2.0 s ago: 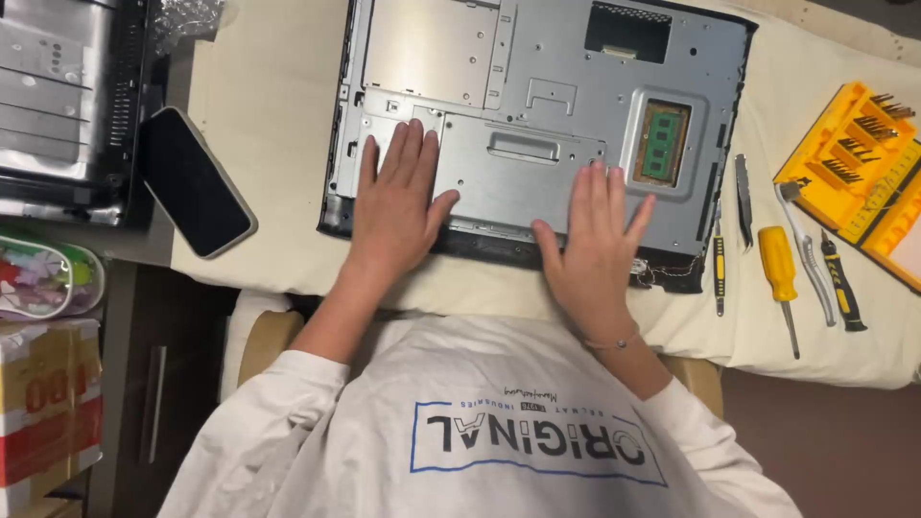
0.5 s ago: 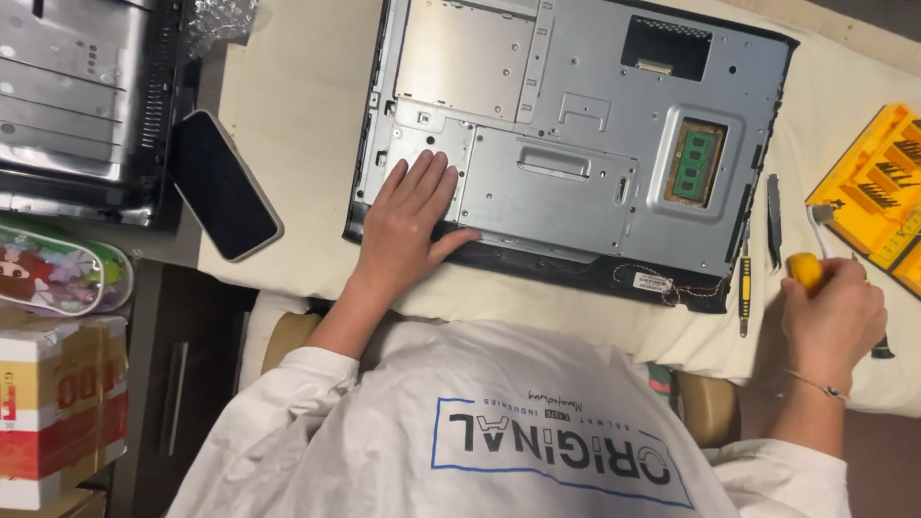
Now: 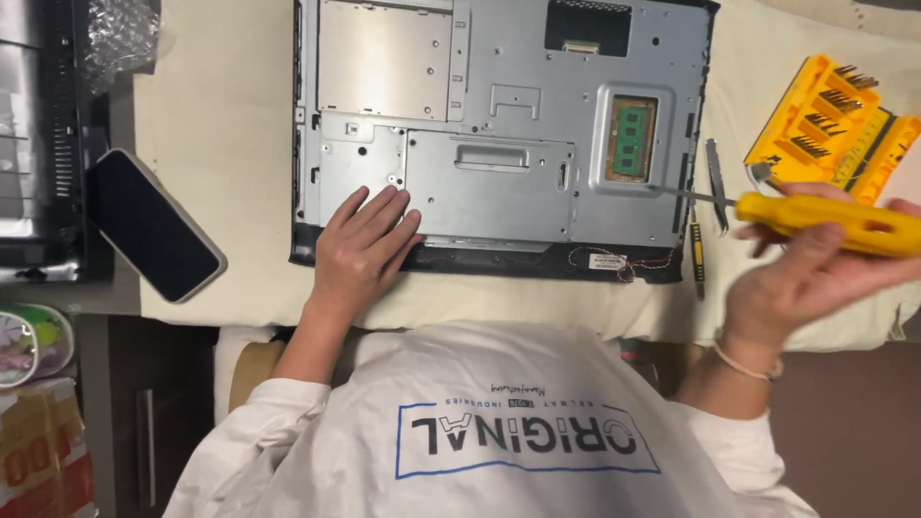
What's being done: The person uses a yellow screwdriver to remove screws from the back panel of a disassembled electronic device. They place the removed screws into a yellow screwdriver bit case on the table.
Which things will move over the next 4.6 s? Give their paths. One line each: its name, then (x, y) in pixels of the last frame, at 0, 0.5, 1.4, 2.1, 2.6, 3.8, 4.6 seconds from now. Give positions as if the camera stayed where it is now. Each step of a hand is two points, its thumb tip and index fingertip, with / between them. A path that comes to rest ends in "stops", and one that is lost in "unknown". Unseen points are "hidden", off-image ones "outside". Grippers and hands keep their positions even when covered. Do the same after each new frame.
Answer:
yellow-handled screwdriver: (799, 217) (686, 209) (654, 175) (668, 185) (662, 191) (684, 178) (670, 182)
left hand: (420, 229)/(418, 217) (423, 232)/(422, 212) (563, 205)/(591, 121) (636, 192)/(650, 183) (638, 215)/(669, 158) (651, 194)/(675, 160) (669, 201)/(662, 158)
right hand: (848, 229)/(902, 206) (695, 210)/(727, 191) (637, 186)/(666, 121) (658, 188)/(656, 137) (651, 192)/(671, 163) (670, 164)/(697, 145) (669, 169)/(682, 164)

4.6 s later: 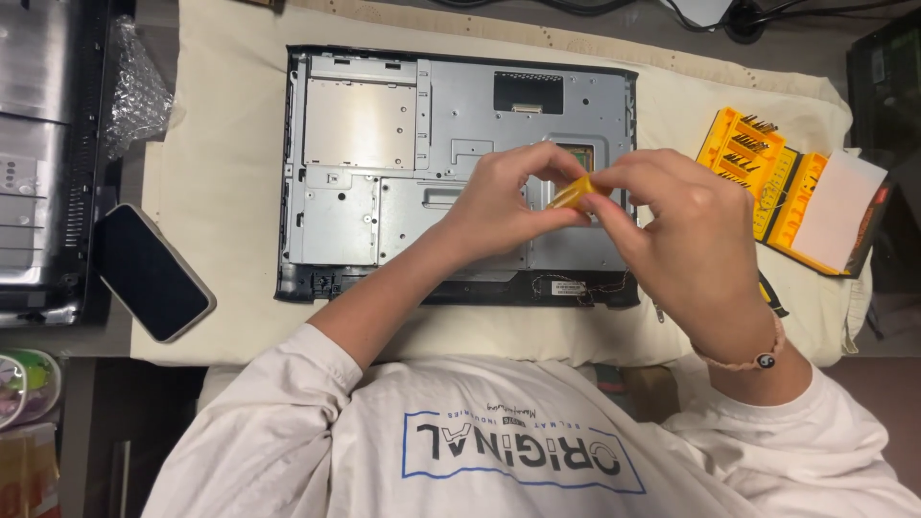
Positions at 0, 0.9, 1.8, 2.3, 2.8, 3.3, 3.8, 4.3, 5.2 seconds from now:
left hand: (593, 219)/(583, 185) (566, 208)/(604, 166) (577, 218)/(598, 182) (570, 212)/(605, 160) (584, 224)/(584, 192) (578, 228)/(593, 184) (595, 238)/(569, 188) (578, 236)/(582, 183) (578, 231)/(593, 177)
right hand: (585, 191)/(594, 186) (593, 195)/(592, 193) (584, 194)/(602, 181) (597, 195)/(590, 174) (591, 188)/(595, 182) (603, 206)/(572, 176) (588, 208)/(568, 201) (603, 181)/(606, 167) (596, 198)/(584, 176)

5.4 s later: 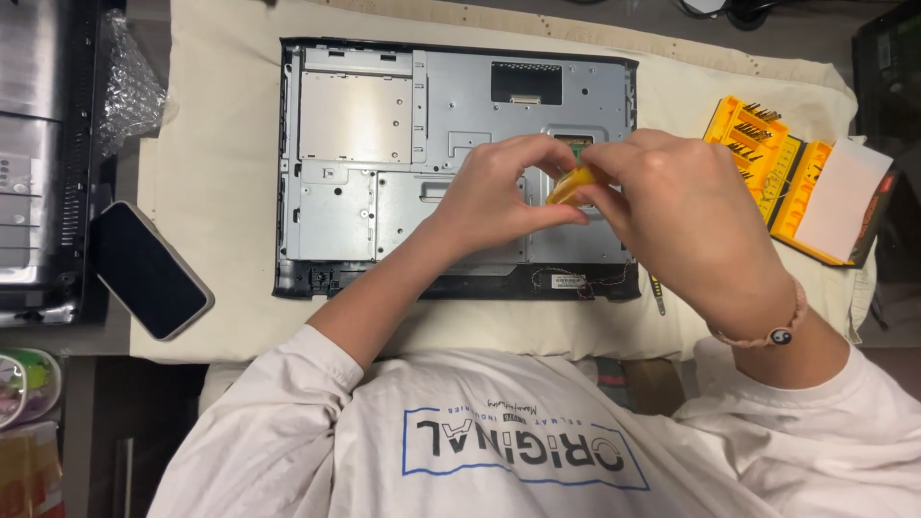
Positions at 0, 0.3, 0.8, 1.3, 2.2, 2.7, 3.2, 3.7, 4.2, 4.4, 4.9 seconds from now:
left hand: (588, 220)/(571, 173) (583, 214)/(587, 180) (566, 217)/(582, 164) (570, 204)/(564, 178) (574, 207)/(574, 185) (589, 229)/(571, 167) (577, 205)/(580, 165) (580, 221)/(577, 170) (586, 213)/(580, 195) (573, 203)/(585, 189) (576, 226)/(585, 173)
right hand: (583, 187)/(592, 175) (564, 188)/(631, 199) (605, 179)/(618, 200) (574, 204)/(565, 159) (563, 202)/(581, 148) (573, 193)/(595, 176) (603, 201)/(572, 160) (581, 201)/(627, 193) (566, 168)/(643, 194) (575, 202)/(574, 166) (575, 184)/(618, 178)

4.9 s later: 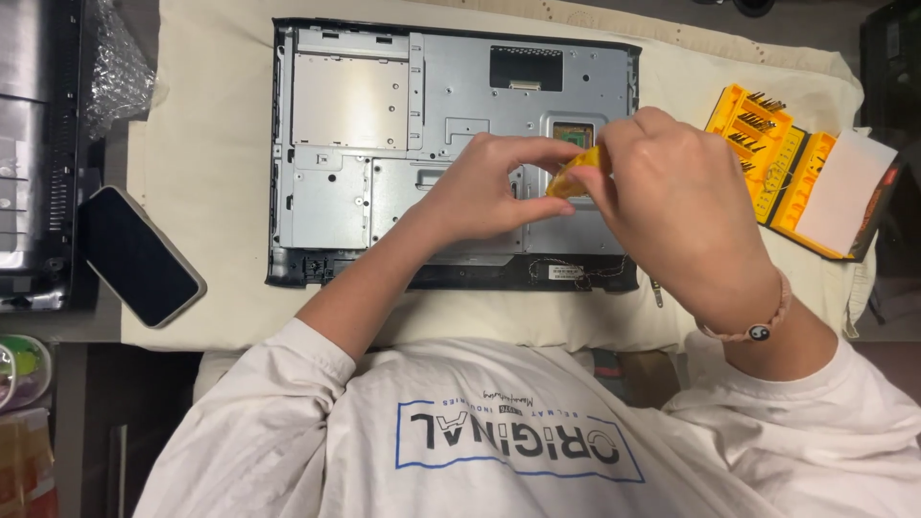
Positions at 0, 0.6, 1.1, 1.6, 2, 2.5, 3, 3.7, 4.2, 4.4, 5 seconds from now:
left hand: (575, 214)/(586, 159) (577, 207)/(564, 200) (573, 206)/(572, 206) (558, 200)/(587, 172) (564, 203)/(586, 160) (565, 211)/(592, 130) (563, 199)/(585, 161) (566, 203)/(589, 162) (577, 203)/(590, 179) (584, 209)/(573, 179) (573, 207)/(591, 177)
right hand: (575, 170)/(619, 165) (556, 164)/(643, 186) (554, 148)/(634, 188) (562, 184)/(591, 171) (557, 190)/(572, 143) (579, 194)/(551, 170) (593, 181)/(575, 175) (600, 182)/(557, 161) (582, 184)/(578, 165) (562, 173)/(596, 152) (596, 186)/(558, 168)

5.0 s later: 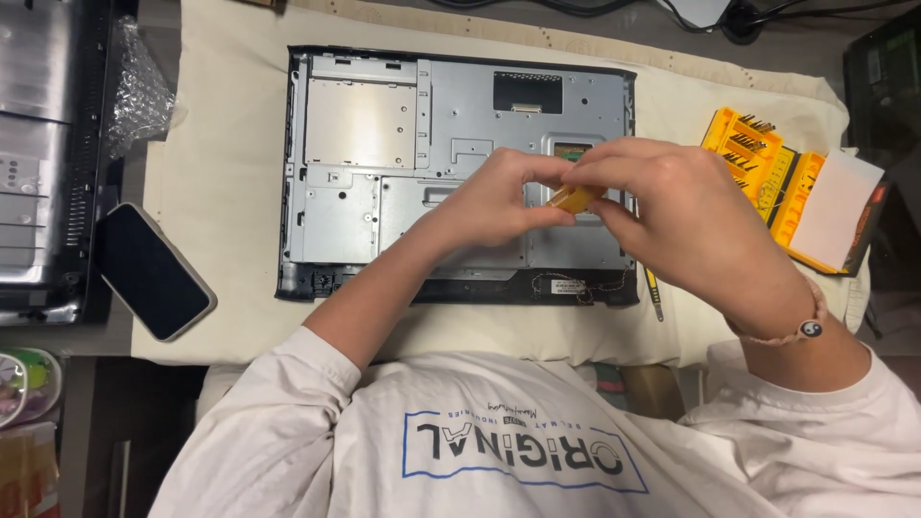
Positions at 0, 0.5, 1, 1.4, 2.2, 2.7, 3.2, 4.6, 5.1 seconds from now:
left hand: (575, 222)/(592, 194) (570, 213)/(602, 185) (592, 226)/(579, 188) (575, 221)/(586, 184) (575, 219)/(587, 183) (578, 218)/(587, 190) (565, 207)/(602, 168) (567, 215)/(592, 174) (557, 207)/(597, 167)
right hand: (598, 202)/(562, 185) (585, 196)/(583, 174) (587, 190)/(601, 189) (577, 196)/(571, 175) (579, 189)/(596, 175) (571, 190)/(601, 159) (608, 192)/(574, 169) (604, 192)/(565, 168) (613, 188)/(587, 169)

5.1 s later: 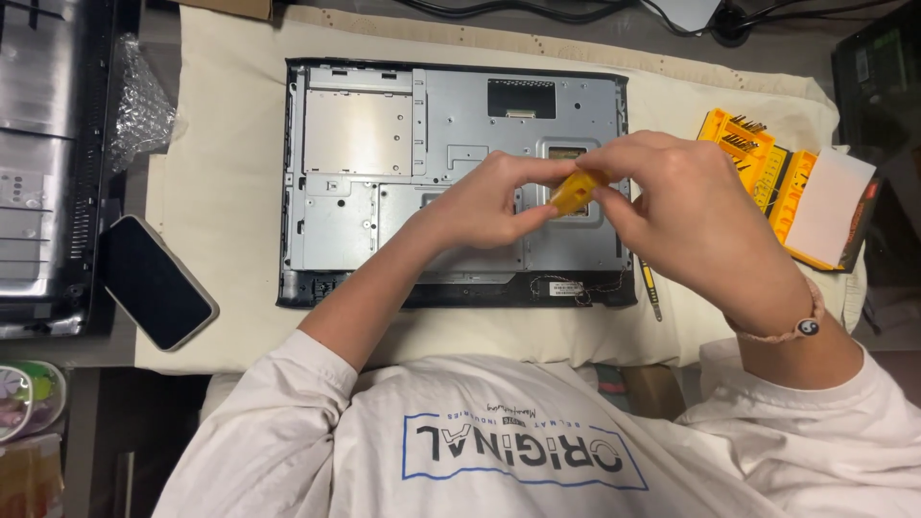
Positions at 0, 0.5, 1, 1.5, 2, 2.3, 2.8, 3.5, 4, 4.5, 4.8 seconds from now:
left hand: (553, 210)/(590, 170) (563, 218)/(588, 169) (571, 227)/(588, 180) (569, 216)/(591, 181) (578, 220)/(589, 181) (580, 222)/(591, 163) (578, 213)/(593, 181) (588, 207)/(579, 181) (584, 210)/(586, 165) (575, 215)/(591, 167) (585, 220)/(588, 166)
right hand: (605, 190)/(580, 173) (595, 193)/(581, 171) (589, 196)/(580, 177) (606, 198)/(583, 172) (589, 196)/(580, 169) (581, 184)/(579, 177) (594, 188)/(587, 164) (570, 188)/(596, 164) (580, 185)/(586, 164) (584, 194)/(576, 175) (585, 187)/(592, 178)

